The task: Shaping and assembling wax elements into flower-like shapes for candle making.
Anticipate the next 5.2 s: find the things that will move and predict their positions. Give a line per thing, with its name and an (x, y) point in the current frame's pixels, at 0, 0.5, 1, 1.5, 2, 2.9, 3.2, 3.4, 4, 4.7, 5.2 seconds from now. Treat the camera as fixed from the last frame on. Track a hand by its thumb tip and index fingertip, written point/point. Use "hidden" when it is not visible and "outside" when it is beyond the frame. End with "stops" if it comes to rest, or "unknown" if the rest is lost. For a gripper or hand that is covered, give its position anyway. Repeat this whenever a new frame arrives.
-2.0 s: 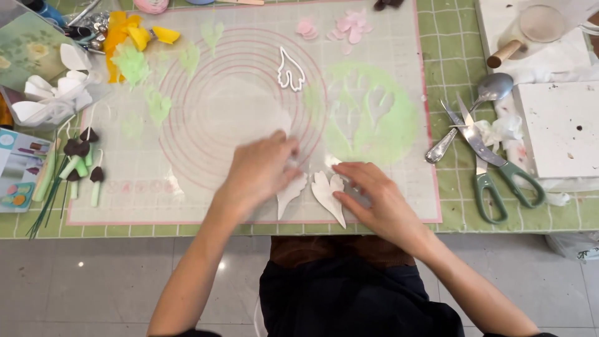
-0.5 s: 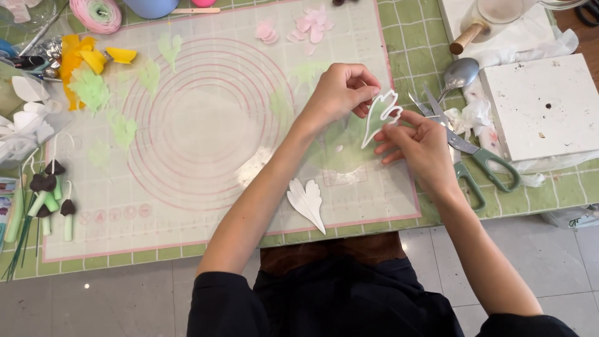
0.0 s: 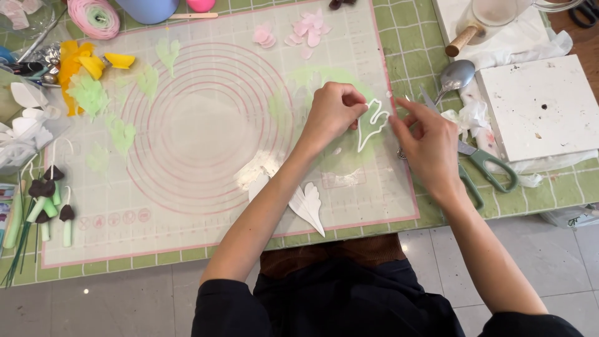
left hand: (366, 105)/(364, 106) (363, 106)/(361, 98) (359, 143)/(374, 103) (358, 146)/(367, 109) (362, 141)/(363, 108) (367, 159)/(363, 116) (367, 155)/(360, 120) (363, 150)/(364, 124) (376, 168)/(358, 148) (375, 138)/(374, 121) (368, 151)/(374, 123)
right hand: (392, 120)/(400, 99) (375, 135)/(386, 110) (376, 136)/(385, 118) (373, 130)/(383, 98) (367, 134)/(374, 105) (379, 137)/(382, 107) (378, 138)/(380, 108) (377, 135)/(380, 105) (377, 134)/(379, 103) (380, 132)/(382, 100) (391, 124)/(381, 104)

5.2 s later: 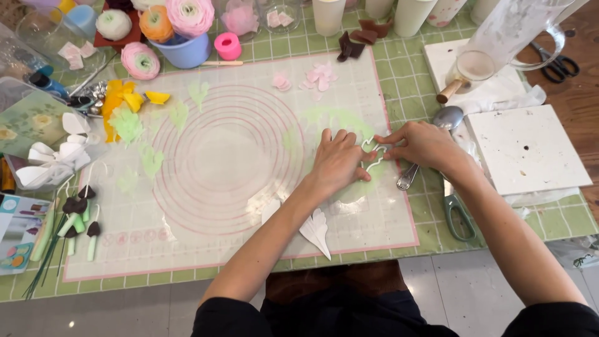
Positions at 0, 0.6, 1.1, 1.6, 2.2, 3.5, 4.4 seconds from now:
white leaf-shaped outline cutter: (373, 154) (380, 151) (378, 153) (374, 152) (363, 151) (320, 167) (315, 177)
left hand: (367, 183)/(373, 158) (380, 168)/(375, 138) (378, 165)/(379, 132) (381, 164)/(382, 126) (357, 161)/(360, 148) (328, 167)/(331, 162) (328, 176)/(328, 179)
right hand: (387, 159)/(378, 142) (385, 179)/(385, 134) (382, 181)/(381, 136) (382, 181)/(383, 139) (365, 186)/(367, 153) (348, 162)/(338, 155) (344, 178)/(336, 166)

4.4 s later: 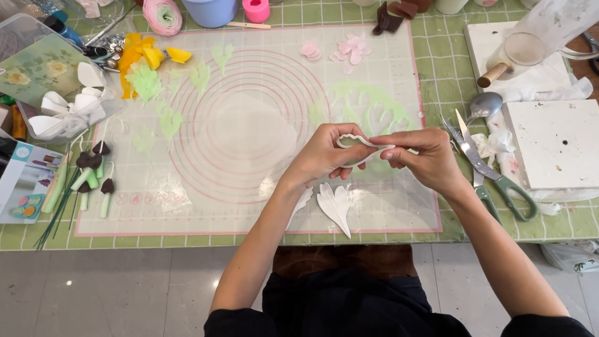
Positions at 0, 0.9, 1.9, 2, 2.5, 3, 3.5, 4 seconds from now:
white leaf-shaped outline cutter: (359, 148) (354, 146) (355, 150) (354, 150) (336, 141) (290, 102) (300, 104) (300, 104)
thin green wax leaf cutout: hidden hidden hidden hidden (368, 138) (389, 136) (375, 142) (340, 201)
left hand: (371, 149)/(369, 153) (362, 146)/(361, 143) (361, 152)/(365, 134) (358, 149)/(363, 133) (335, 144)/(343, 131) (290, 96)/(294, 85) (351, 137)/(364, 138) (332, 189)/(334, 191)
right hand: (384, 153)/(376, 141) (383, 148)/(371, 140) (374, 151)/(364, 144) (376, 147)/(367, 141) (394, 129)/(383, 127) (412, 126)/(401, 123) (406, 136)/(392, 129) (365, 211)/(356, 200)

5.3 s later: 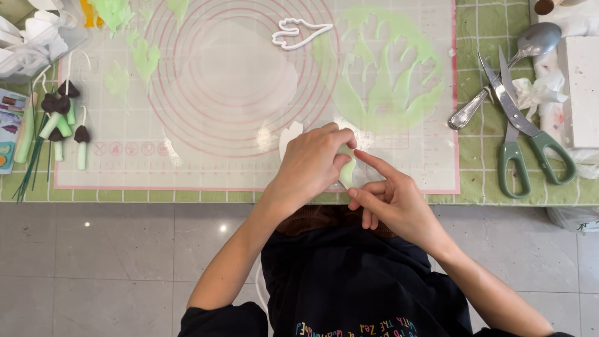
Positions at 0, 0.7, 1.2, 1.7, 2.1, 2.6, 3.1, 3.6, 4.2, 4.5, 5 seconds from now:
thin green wax leaf cutout: (346, 168) (345, 165) (346, 169) (344, 168) (341, 168) (342, 171) (341, 171) (341, 170) (341, 169) (341, 169) (334, 153)
left hand: (344, 160)/(350, 148) (344, 157)/(350, 137) (344, 157)/(350, 148) (343, 156)/(353, 138) (340, 152)/(336, 142) (339, 158)/(338, 144) (337, 154)/(334, 148) (337, 153)/(334, 145) (337, 154)/(335, 146) (337, 154)/(337, 145) (368, 216)/(366, 196)
right hand: (353, 194)/(355, 151) (354, 193)/(349, 165) (357, 189)/(354, 163) (355, 190)/(352, 165) (363, 170)/(360, 152) (349, 157)/(352, 148) (350, 160)/(345, 145) (351, 161)/(352, 149) (353, 156)/(356, 151) (351, 153)/(355, 151) (351, 151)/(351, 143)

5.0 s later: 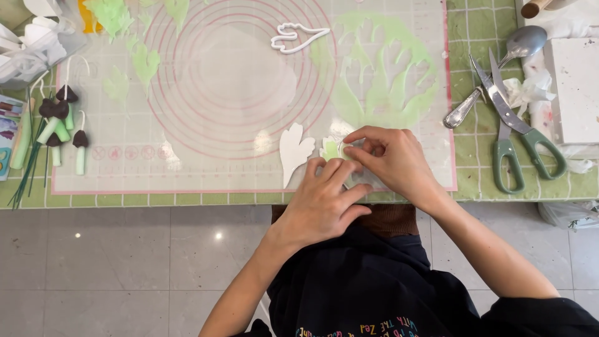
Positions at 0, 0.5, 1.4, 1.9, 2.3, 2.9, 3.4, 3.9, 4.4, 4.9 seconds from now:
white leaf veiner mold half: (295, 151) (295, 151) (287, 164) (304, 177) (341, 171) (337, 170) (338, 170) (350, 174) (344, 165) (343, 161)
thin green wax leaf cutout: (334, 153) (336, 156) (333, 165) (340, 167) hidden hidden hidden (343, 165) hidden hidden
left hand: (369, 213)/(366, 193) (359, 209)/(357, 194) (294, 157)/(269, 132) (305, 166)/(285, 143) (333, 166)/(323, 153) (331, 167)/(324, 150) (336, 166)/(321, 147) (348, 182)/(319, 143) (349, 153)/(339, 152) (347, 153)/(342, 147)
right hand: (350, 150)/(350, 142) (354, 154)/(353, 143) (352, 189)/(348, 175) (364, 181)/(358, 171) (363, 170)/(359, 152) (356, 174)/(352, 151) (351, 175)/(349, 153) (352, 188)/(348, 154) (349, 166)/(343, 158) (349, 162)/(342, 150)

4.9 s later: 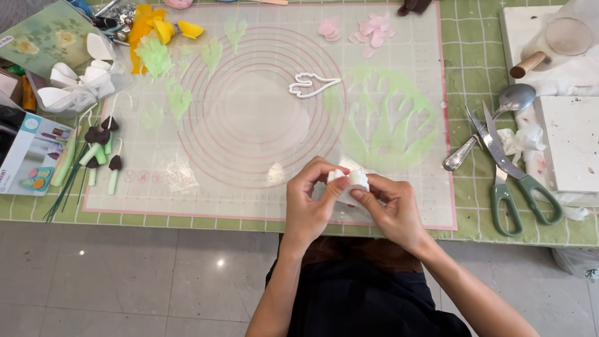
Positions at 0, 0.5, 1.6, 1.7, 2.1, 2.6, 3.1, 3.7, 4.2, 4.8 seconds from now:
white leaf veiner mold half: (348, 183) (342, 166) (354, 158) (350, 159) (343, 157) (350, 154) (352, 156) (355, 153) (353, 152) (349, 155)
white leaf veiner mold half: (348, 174) (342, 158) (355, 145) (354, 145) (353, 144) (352, 143) (350, 142) (354, 139) hidden hidden
left hand: (353, 182)/(349, 176) (365, 168)/(363, 157) (361, 150)/(362, 150) (363, 159)/(362, 141) (355, 148)/(358, 146) (360, 151)/(364, 150) (358, 158)/(357, 157) (358, 156)/(358, 151) (348, 141)/(355, 138) (338, 132)/(349, 142)
right hand: (355, 192)/(349, 180) (353, 172)/(348, 162) (359, 161)/(349, 155) (357, 162)/(347, 157) (352, 174)/(342, 149) (354, 171)/(346, 177) (355, 173)/(347, 168) (356, 169)/(348, 166) (353, 170)/(345, 177) (350, 172)/(342, 177)

